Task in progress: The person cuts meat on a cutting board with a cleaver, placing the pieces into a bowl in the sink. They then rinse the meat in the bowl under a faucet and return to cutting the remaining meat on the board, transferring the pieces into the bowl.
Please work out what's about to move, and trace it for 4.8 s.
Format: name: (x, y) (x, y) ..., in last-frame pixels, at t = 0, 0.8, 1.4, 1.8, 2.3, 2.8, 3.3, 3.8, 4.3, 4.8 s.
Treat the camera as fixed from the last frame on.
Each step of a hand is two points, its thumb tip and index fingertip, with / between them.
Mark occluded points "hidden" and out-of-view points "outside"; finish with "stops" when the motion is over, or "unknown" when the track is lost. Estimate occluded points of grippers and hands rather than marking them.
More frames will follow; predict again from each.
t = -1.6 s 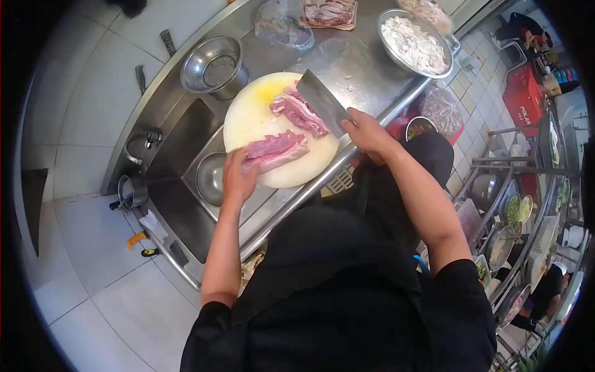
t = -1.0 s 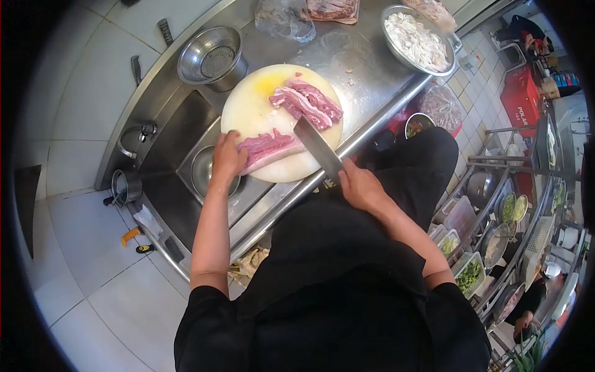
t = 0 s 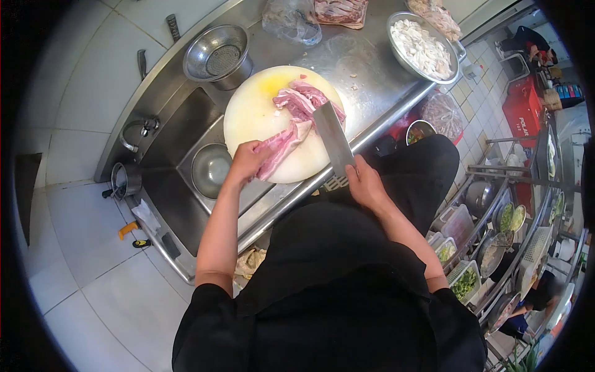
steel cleaver: (334, 139) (341, 131) (279, 130) (295, 165) (294, 163) (279, 160) (283, 134) (302, 147) (275, 145) (321, 146)
raw pork belly piece: (282, 147) (268, 130) (269, 142) (271, 138) (267, 137) (251, 154) (264, 160) (223, 170) (234, 165) (213, 133)
left hand: (273, 151)/(268, 149) (259, 135)/(256, 123) (283, 172)/(279, 155) (278, 172)/(276, 161) (266, 165)/(260, 162) (239, 162)/(239, 162) (254, 170)/(254, 171) (200, 172)/(204, 169) (225, 161)/(227, 159) (211, 134)/(210, 129)
right hand: (350, 166)/(354, 165) (351, 163)/(354, 160) (307, 159)/(312, 154) (327, 188)/(329, 181) (328, 186)/(326, 179) (310, 183)/(311, 176) (320, 175)/(323, 167) (332, 169)/(333, 162) (310, 170)/(308, 160) (344, 173)/(346, 164)

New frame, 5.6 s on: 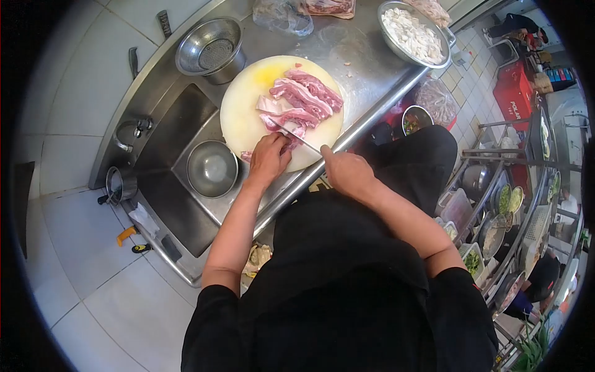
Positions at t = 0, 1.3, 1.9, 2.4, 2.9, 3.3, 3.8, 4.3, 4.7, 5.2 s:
steel cleaver: (297, 138) (311, 146) (284, 137) (307, 137) (270, 131) (313, 158) (280, 133) (286, 153) (261, 137) (294, 146)
raw pork belly piece: (284, 139) (284, 145) (283, 147) (282, 141) (284, 138) (283, 137) (280, 142) (280, 141) (280, 139) (270, 151)
left hand: (289, 153)/(288, 141) (283, 153)/(281, 143) (285, 152)/(283, 145) (289, 148)/(281, 133) (280, 151)/(279, 142) (278, 147)/(276, 140) (278, 159)/(278, 153) (273, 157)/(270, 149) (274, 155)/(271, 151) (273, 154)/(268, 146)
right hand: (334, 167)/(333, 158) (343, 175)/(343, 166) (318, 166)/(315, 159) (336, 168)/(340, 164) (304, 154)/(302, 146) (346, 183)/(347, 175) (314, 157)/(313, 151) (326, 178)/(322, 169) (300, 162)/(295, 150) (327, 174)/(330, 167)

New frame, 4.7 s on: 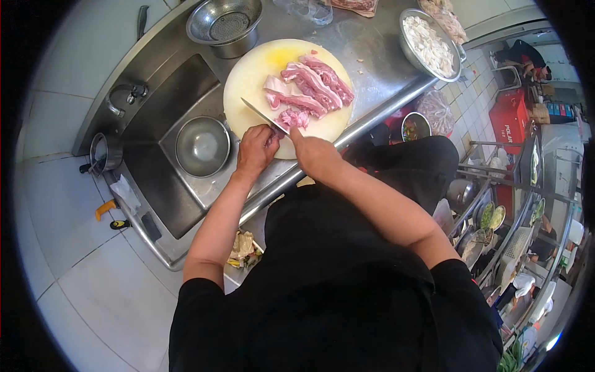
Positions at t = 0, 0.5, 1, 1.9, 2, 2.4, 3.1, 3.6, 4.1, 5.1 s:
steel cleaver: (266, 118) (302, 133) (257, 114) (286, 112) (283, 126) (292, 128) (263, 134) (270, 130) (313, 128) (495, 220)
raw pork belly piece: (285, 124) (275, 134) (279, 127) (272, 132) (271, 134) (267, 138) (266, 138) (272, 161) (226, 120) (291, 113)
left hand: (277, 138)/(274, 134) (277, 137)/(273, 129) (274, 141)/(271, 134) (268, 148)/(267, 140) (268, 149)/(267, 140) (262, 148)/(258, 137) (264, 146)/(262, 138) (277, 164)/(277, 158) (228, 117)/(231, 110) (289, 111)/(289, 105)
right hand: (303, 150)/(299, 137) (332, 166)/(336, 159) (293, 144)/(290, 135) (322, 157)/(326, 148) (323, 162)/(325, 155) (324, 160)/(329, 155) (302, 162)/(298, 152) (305, 157)/(306, 149) (338, 158)/(343, 151) (481, 235)/(479, 231)

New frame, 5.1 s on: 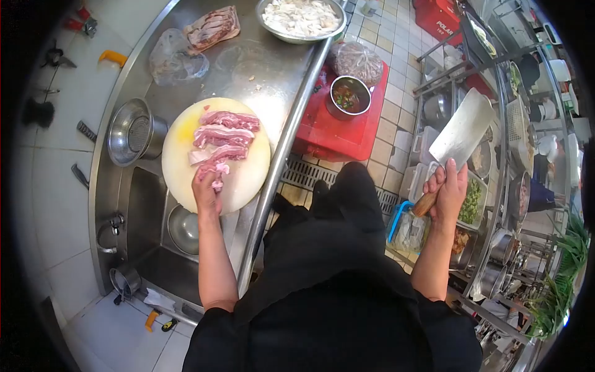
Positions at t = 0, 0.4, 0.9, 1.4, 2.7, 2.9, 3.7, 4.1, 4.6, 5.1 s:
steel cleaver: (460, 133) (433, 128) (391, 98) (363, 115) (305, 156) (297, 155) (275, 138) (274, 141) (240, 154) (209, 169)
raw pork belly piece: (218, 174) (253, 146) (225, 175) (123, 249) (203, 227) stops
raw pork strip with pale skin: (218, 154) (218, 154) (218, 154) (218, 154) (218, 154) (218, 154) (218, 158) (221, 159) (224, 173) (224, 188)
left hand: (217, 172)/(214, 168) (241, 130)/(235, 138) (212, 167)/(211, 162) (114, 250)/(113, 245) (208, 232)/(206, 234) (182, 227)/(188, 234) (209, 172)/(201, 159) (213, 166)/(202, 157) (227, 178)/(217, 170) (233, 177)/(229, 175)
right hand: (454, 159)/(451, 155) (430, 148)/(428, 148) (401, 117)/(397, 114) (375, 137)/(371, 135) (314, 185)/(322, 182) (307, 182)/(315, 183) (306, 152)/(305, 148) (308, 150)/(305, 145) (279, 159)/(276, 154) (250, 177)/(247, 170)

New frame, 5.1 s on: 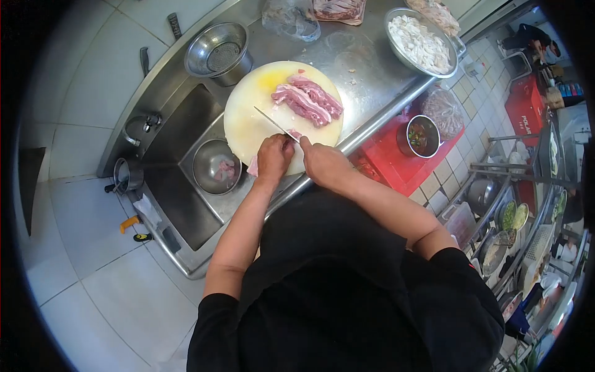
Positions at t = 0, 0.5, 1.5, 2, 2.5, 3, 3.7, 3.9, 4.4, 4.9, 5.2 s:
steel cleaver: (277, 125) (290, 132) (316, 148) (282, 117) (292, 131) (312, 147) (309, 125) (303, 132) (278, 124) (284, 133) (299, 146)
left hand: (292, 145)/(289, 141) (295, 146)/(293, 141) (288, 145)/(284, 134) (287, 146)/(285, 135) (289, 145)/(288, 135) (285, 142)/(281, 134) (283, 130)/(278, 130) (281, 139)/(277, 133) (289, 145)/(285, 139) stops
right hand: (310, 154)/(310, 146) (324, 164)/(321, 156) (345, 178)/(344, 168) (315, 148)/(314, 140) (321, 158)/(320, 152) (339, 172)/(341, 166) (332, 158)/(338, 153) (329, 163)/(334, 159) (308, 153)/(308, 147) (316, 160)/(314, 154) (329, 171)/(330, 164)

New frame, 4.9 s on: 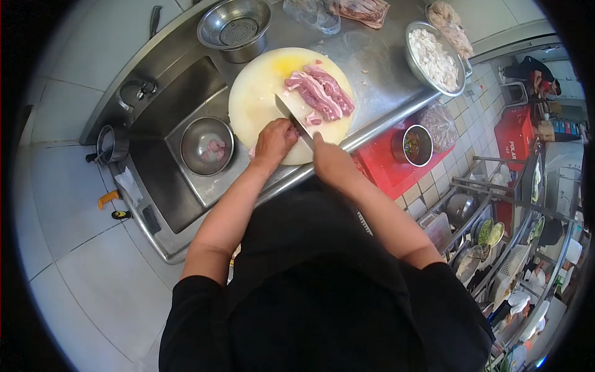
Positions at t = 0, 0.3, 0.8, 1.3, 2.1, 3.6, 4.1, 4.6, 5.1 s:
steel cleaver: (295, 121) (308, 137) (306, 131) (284, 118) (312, 146) (276, 114) (285, 118) (303, 140) (325, 129)
raw pork strip with pale skin: (290, 135) (290, 134) (285, 137) (286, 137) (280, 134) (283, 140) (285, 143) (279, 143) (289, 125)
left hand: (294, 133)/(292, 130) (292, 132)/(290, 129) (285, 140)/(284, 127) (286, 137)/(286, 130) (281, 133)/(278, 129) (289, 140)/(285, 132) (289, 144)/(286, 136) (275, 157)/(269, 138) (285, 136)/(282, 118)
right hand: (324, 153)/(322, 147) (336, 166)/(336, 159) (333, 163)/(334, 158) (311, 149)/(311, 141) (337, 174)/(340, 167) (306, 148)/(306, 142) (316, 145)/(314, 136) (329, 170)/(332, 165) (346, 156)/(349, 151)

